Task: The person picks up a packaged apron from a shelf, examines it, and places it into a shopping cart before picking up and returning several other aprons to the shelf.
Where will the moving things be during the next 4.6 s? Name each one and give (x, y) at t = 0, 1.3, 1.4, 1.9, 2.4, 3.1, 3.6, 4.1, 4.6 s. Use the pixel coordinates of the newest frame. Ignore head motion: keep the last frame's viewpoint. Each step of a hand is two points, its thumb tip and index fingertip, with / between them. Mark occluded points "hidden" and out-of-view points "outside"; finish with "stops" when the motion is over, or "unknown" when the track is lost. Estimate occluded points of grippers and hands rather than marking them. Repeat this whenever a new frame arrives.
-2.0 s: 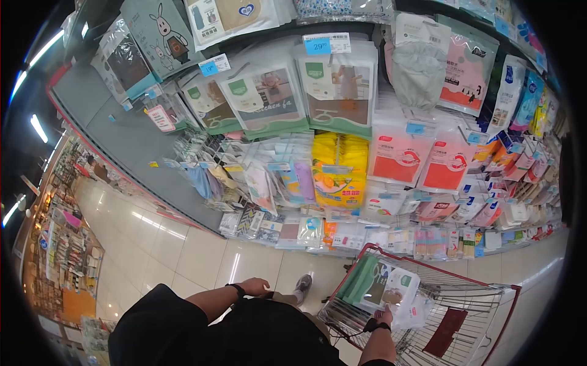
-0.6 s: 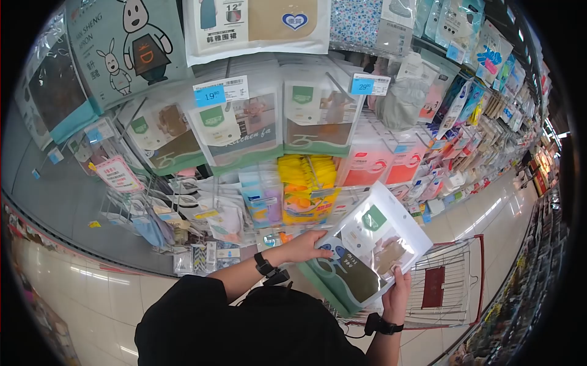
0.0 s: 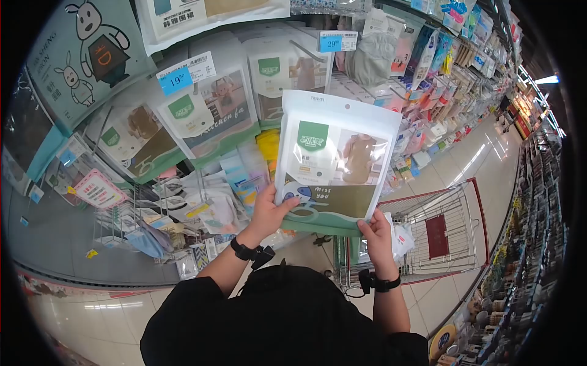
olive apron in white and green package: (335, 163) (277, 157) (267, 158) (170, 177) (137, 203) (135, 193) (135, 149) stops
left hand: (297, 200)/(294, 185) (258, 198)/(254, 185) (248, 200)/(243, 187) (169, 220)/(160, 210) (142, 250)/(132, 237) (135, 233)/(126, 223) (132, 186)/(123, 179) (151, 205)/(134, 203) (257, 251)/(256, 239)
right hand: (360, 222)/(362, 207) (347, 287)/(352, 281) (348, 287)/(352, 280) (350, 284)/(356, 276) (352, 276)/(359, 273) (353, 275)/(360, 273) (352, 285)/(355, 279) (353, 267)/(357, 271) (364, 255)/(367, 250)

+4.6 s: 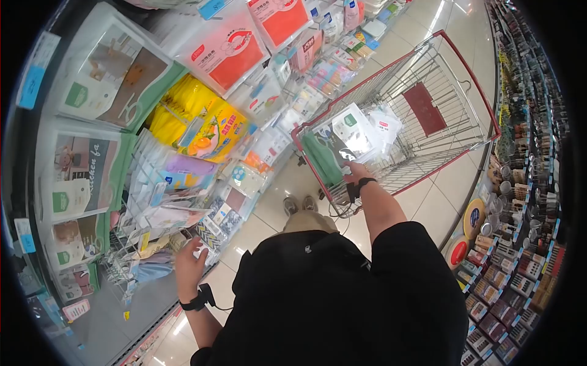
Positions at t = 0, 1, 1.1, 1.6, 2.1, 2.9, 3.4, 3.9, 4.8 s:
olive apron in white and green package: (342, 139) (357, 138) (361, 139) (281, 171) (172, 241) (115, 275) (100, 280) (93, 281) (76, 245)
left hand: (205, 251)/(198, 239) (224, 249)/(217, 239) (223, 247)/(216, 236) (230, 260)/(222, 235) (193, 277)/(189, 266) (145, 292)/(139, 286) (129, 296)/(123, 290) (122, 295)/(114, 289) (118, 275)/(113, 280)
right hand: (343, 173)/(345, 164) (365, 151)/(367, 144) (370, 155)/(371, 146) (322, 210)/(319, 181) (220, 246)/(215, 231) (309, 221)/(312, 214) (329, 220)/(333, 218) (332, 222)/(333, 217) (330, 190)/(328, 188)

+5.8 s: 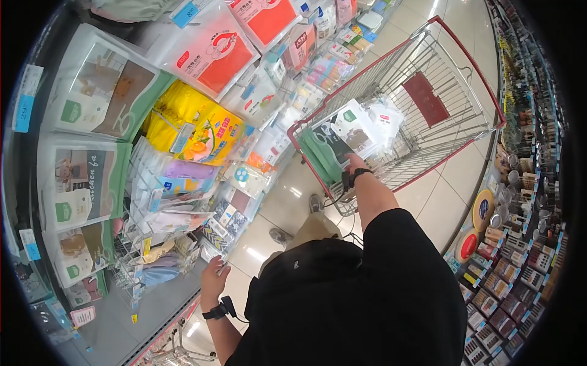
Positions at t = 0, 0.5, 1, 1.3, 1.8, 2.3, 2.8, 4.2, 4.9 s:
dark green apron in white and green package: (341, 135) (347, 133) (359, 144) (308, 159) (179, 247) (136, 262) (105, 289) (98, 289) (80, 258)
left hand: (228, 268)/(218, 257) (227, 258)/(220, 245) (228, 246)/(221, 230) (223, 255)/(216, 231) (196, 274)/(188, 258) (171, 284)/(165, 275) (140, 302)/(133, 295) (131, 301)/(125, 294) (111, 274)/(106, 270)
right hand: (345, 152)/(346, 157) (348, 155)/(352, 148) (373, 168)/(374, 158) (339, 188)/(336, 173) (239, 243)/(231, 231) (230, 233)/(225, 221) (323, 214)/(327, 209) (313, 222)/(314, 222) (311, 220)/(315, 221)

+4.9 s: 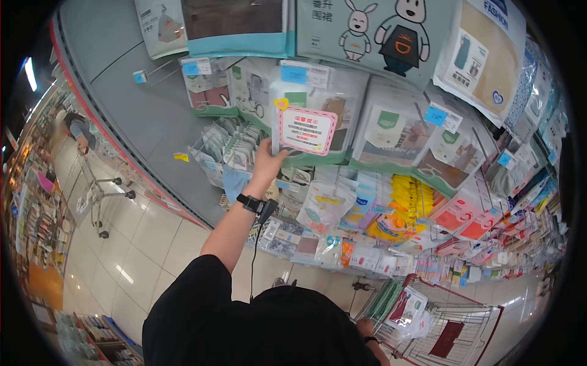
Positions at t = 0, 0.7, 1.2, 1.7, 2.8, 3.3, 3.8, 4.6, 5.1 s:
dark green apron in white and green package: (316, 117) (328, 127) (328, 127) (328, 127) (328, 127) (328, 127) (328, 127) (328, 127) hidden
burgundy apron in white and green package: (405, 308) (405, 308) (405, 308) (409, 308) (446, 315) (446, 302) (442, 287) (360, 191) (317, 159)
left hand: (287, 153)/(281, 142) (317, 268)/(319, 252) (330, 283)/(331, 266) (343, 289)/(346, 274) (399, 311)/(406, 297) (414, 313)/(421, 302) (410, 301)/(414, 290) (338, 233)/(335, 219) (302, 205)/(295, 192)
right hand: (359, 319)/(358, 321) (390, 324)/(391, 323) (382, 322)/(383, 323) (395, 315)/(390, 317) (433, 337)/(437, 333) (433, 328)/(436, 322) (432, 315)/(435, 309) (377, 328)/(382, 322) (376, 324)/(383, 322)

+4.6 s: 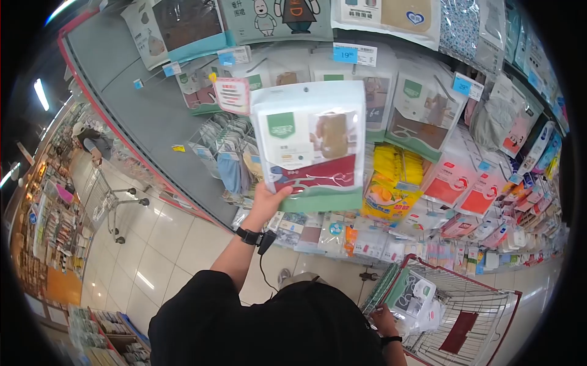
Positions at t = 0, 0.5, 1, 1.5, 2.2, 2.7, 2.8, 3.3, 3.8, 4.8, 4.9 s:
burgundy apron in white and green package: (310, 148) (268, 125) (267, 123) (267, 105) (276, 103) stops
gray patterned apron in white and green package: (410, 295) (410, 295) (410, 295) (410, 295) (410, 295) (412, 291) (414, 291) (411, 293) (428, 301) (364, 237) (349, 228)
left hand: (292, 189)/(290, 178) (258, 166)/(254, 157) (256, 159)/(253, 150) (260, 135)/(246, 130) (335, 248)/(342, 236) (328, 253)/(333, 245) (328, 255)/(332, 247) (333, 260)/(338, 251) (340, 262)/(345, 253) (330, 255)/(334, 245) (316, 248)/(319, 239)
right hand: (371, 314)/(378, 307) (371, 310)/(379, 308) (372, 310)/(379, 307) (373, 307)/(378, 308) (384, 311)/(386, 312) (392, 301)/(390, 302) (397, 302)/(393, 304) (402, 300)/(399, 304) (422, 313)/(421, 319) (373, 284)/(379, 272) (367, 283)/(372, 273)

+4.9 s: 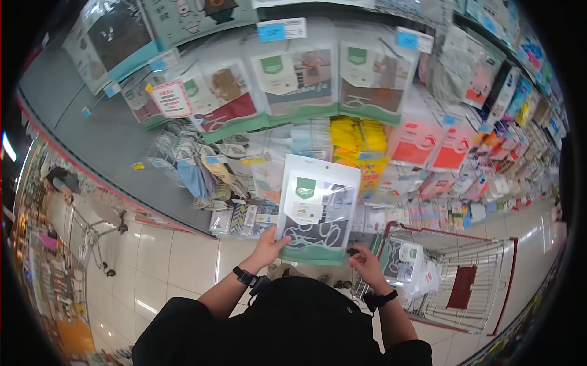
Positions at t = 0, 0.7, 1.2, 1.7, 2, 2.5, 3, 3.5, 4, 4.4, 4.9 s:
gray patterned apron in white and green package: (317, 210) (175, 160) (145, 138) (149, 129) (154, 123) (152, 112) (155, 117) stops
metal shopping cart with red trim: (445, 279) (445, 279) (445, 279) (445, 279) (435, 272) (415, 285) (387, 299) (358, 316) (334, 319) (323, 312) (323, 312)
left hand: (290, 237)/(291, 227) (171, 192)/(170, 187) (141, 165)/(140, 159) (141, 155)/(140, 149) (144, 149)/(144, 143) (154, 145)/(143, 140) (185, 185)/(182, 177) (192, 255)/(201, 246) (201, 241)/(206, 240) (190, 216)/(183, 212) (190, 218)/(185, 214)
right hand: (352, 261)/(355, 249) (341, 282)/(347, 276) (340, 291)/(344, 288) (362, 281)/(377, 278) (362, 286)/(374, 284) (336, 300)/(349, 295) (305, 315)/(309, 315) (277, 335)/(281, 326) (255, 336)/(258, 329) (250, 313)/(254, 323) (268, 305)/(270, 314)

